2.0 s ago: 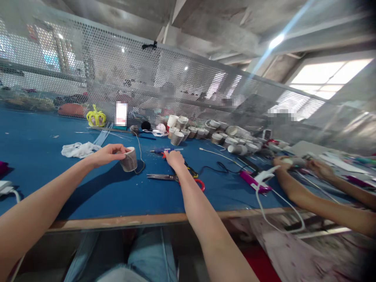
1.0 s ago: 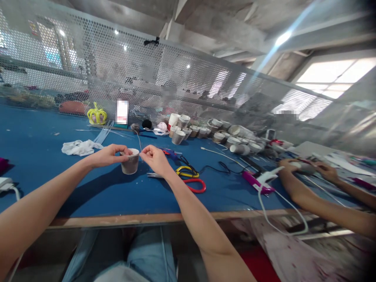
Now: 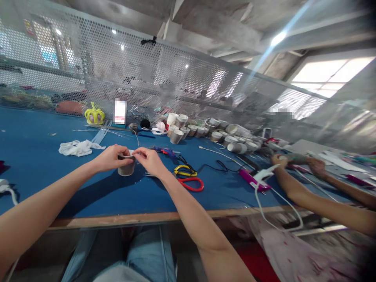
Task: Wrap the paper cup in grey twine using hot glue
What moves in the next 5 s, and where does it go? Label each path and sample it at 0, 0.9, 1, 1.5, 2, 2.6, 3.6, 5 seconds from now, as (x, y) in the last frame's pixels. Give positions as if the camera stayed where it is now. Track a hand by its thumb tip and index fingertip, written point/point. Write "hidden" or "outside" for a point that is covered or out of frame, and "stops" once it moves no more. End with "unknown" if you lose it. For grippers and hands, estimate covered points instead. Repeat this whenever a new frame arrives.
twine-wrapped paper cup: (126, 165) (124, 165) (124, 165) (127, 157) stops
blue hot glue gun: (167, 152) (167, 152) (167, 152) (167, 152) (167, 152) hidden (149, 145) (148, 147)
grey twine: (139, 146) (139, 145) (138, 145) (138, 149) (136, 154) stops
left hand: (132, 160)/(128, 160) (130, 157)/(127, 160) (129, 157)/(126, 160) (128, 150)/(124, 153) (127, 153)/(124, 156) (126, 154)/(123, 157) (124, 149)/(121, 151) (125, 150)/(122, 152)
right hand: (135, 155)/(132, 156) (133, 156)/(131, 157) (133, 156)/(131, 157) (137, 161)/(138, 164) (175, 147)/(177, 147) unknown

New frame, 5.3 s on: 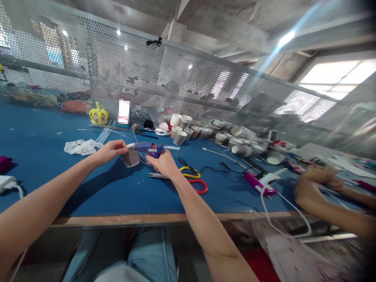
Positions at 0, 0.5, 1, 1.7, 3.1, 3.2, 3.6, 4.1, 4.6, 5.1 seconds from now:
blue hot glue gun: (152, 149) (154, 148) (154, 148) (155, 148) (153, 149) (153, 149) (157, 148) (163, 143) (163, 152) (169, 155)
right hand: (147, 156)/(150, 163) (149, 155)/(152, 162) (149, 155)/(152, 162) (150, 155)/(153, 162) (147, 156)/(151, 164) (147, 156)/(150, 164) (150, 154)/(153, 161) (156, 149)/(158, 152) (161, 151)/(163, 159) (133, 162)/(138, 161)

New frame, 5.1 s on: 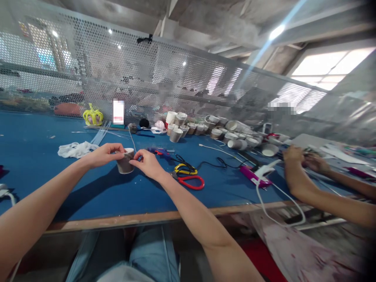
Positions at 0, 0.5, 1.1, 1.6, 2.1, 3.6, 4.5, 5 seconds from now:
twine-wrapped paper cup: (125, 161) (126, 166) (126, 169) (125, 170) (124, 170) (125, 161) (126, 156) (126, 156)
blue hot glue gun: (163, 153) (163, 153) (163, 153) (163, 153) (163, 153) (161, 151) (148, 146) (143, 149)
left hand: (125, 155)/(123, 158) (125, 158)/(122, 162) (124, 159)/(122, 162) (128, 164)/(127, 163) (130, 162)/(127, 164) (124, 157)/(122, 159) (123, 150)/(121, 152) (123, 150)/(121, 152)
right hand: (129, 162)/(134, 161) (139, 154)/(144, 155) (137, 157)/(133, 157) (135, 158)/(132, 159) (135, 157)/(132, 160) (161, 157)/(163, 157) (143, 154)/(145, 158) (141, 156)/(144, 162)

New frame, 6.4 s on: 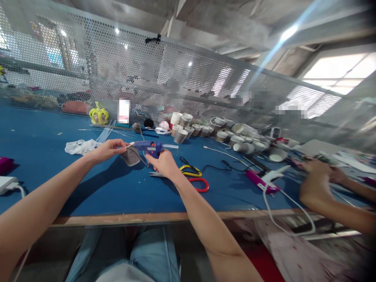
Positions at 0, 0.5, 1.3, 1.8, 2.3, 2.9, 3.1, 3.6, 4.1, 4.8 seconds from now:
twine-wrapped paper cup: (130, 156) (131, 156) (131, 156) (131, 156) (131, 156) (131, 156) (131, 155) (131, 156) (132, 156) (135, 163)
blue hot glue gun: (151, 147) (152, 147) (156, 147) (156, 146) (157, 147) (162, 146) (171, 138) (171, 147) (178, 154) (178, 154)
grey twine: (143, 155) (143, 155) (143, 155) (143, 155) (143, 155) (143, 155) (143, 155) (143, 155) (143, 155) (145, 146)
left hand: (129, 150)/(125, 152) (129, 150)/(124, 152) (129, 150)/(124, 152) (129, 150)/(124, 152) (129, 150)/(124, 152) (129, 150)/(124, 152) (129, 149)/(125, 152) (130, 150)/(126, 152) (129, 151)/(127, 153) (132, 158)/(132, 159)
right hand: (146, 155)/(150, 162) (147, 155)/(151, 163) (149, 153)/(153, 161) (149, 154)/(152, 161) (148, 155)/(152, 161) (151, 152)/(154, 160) (159, 145)/(158, 150) (163, 148)/(165, 155) (151, 150)/(155, 151) (146, 152)/(148, 154)

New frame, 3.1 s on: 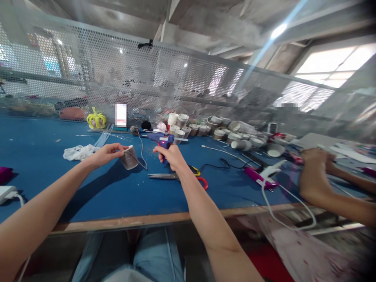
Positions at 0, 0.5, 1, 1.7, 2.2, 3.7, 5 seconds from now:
twine-wrapped paper cup: (129, 158) (129, 159) (129, 159) (133, 165) (133, 170) (128, 173) (126, 174)
blue hot glue gun: (163, 139) (166, 149) (171, 154) stops
left hand: (126, 153)/(123, 155) (127, 153)/(123, 155) (127, 154)/(125, 156) (130, 161)/(130, 162) (129, 162)/(127, 164) (131, 166)/(126, 168) (130, 162)/(127, 166)
right hand: (156, 147)/(156, 151) (160, 150)/(163, 157) (148, 153)/(152, 153) (143, 154)/(145, 156) (143, 156)/(140, 155) (138, 161)/(136, 163) (136, 162)/(134, 163)

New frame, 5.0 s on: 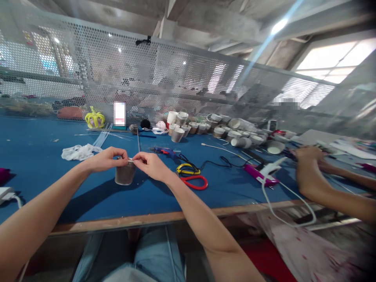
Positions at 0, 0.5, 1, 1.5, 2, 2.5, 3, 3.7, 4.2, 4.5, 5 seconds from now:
twine-wrapped paper cup: (125, 173) (129, 159) (128, 160) stops
blue hot glue gun: (168, 152) (168, 152) (168, 152) (164, 140) (149, 141) (136, 148) (136, 149) (138, 149) (138, 148) (138, 148) (141, 147)
grey twine: (139, 146) (139, 150) (140, 157) stops
left hand: (129, 161)/(126, 166) (128, 154)/(127, 156) (126, 155)/(125, 157) (123, 156)/(122, 158) (123, 152)/(122, 154) stops
right hand: (135, 161)/(133, 162) (135, 169)/(135, 174) (171, 151)/(174, 154) (169, 148)/(168, 148) (147, 153)/(145, 153) (144, 157)/(148, 162) (144, 158)/(146, 163) (145, 157)/(148, 164) stops

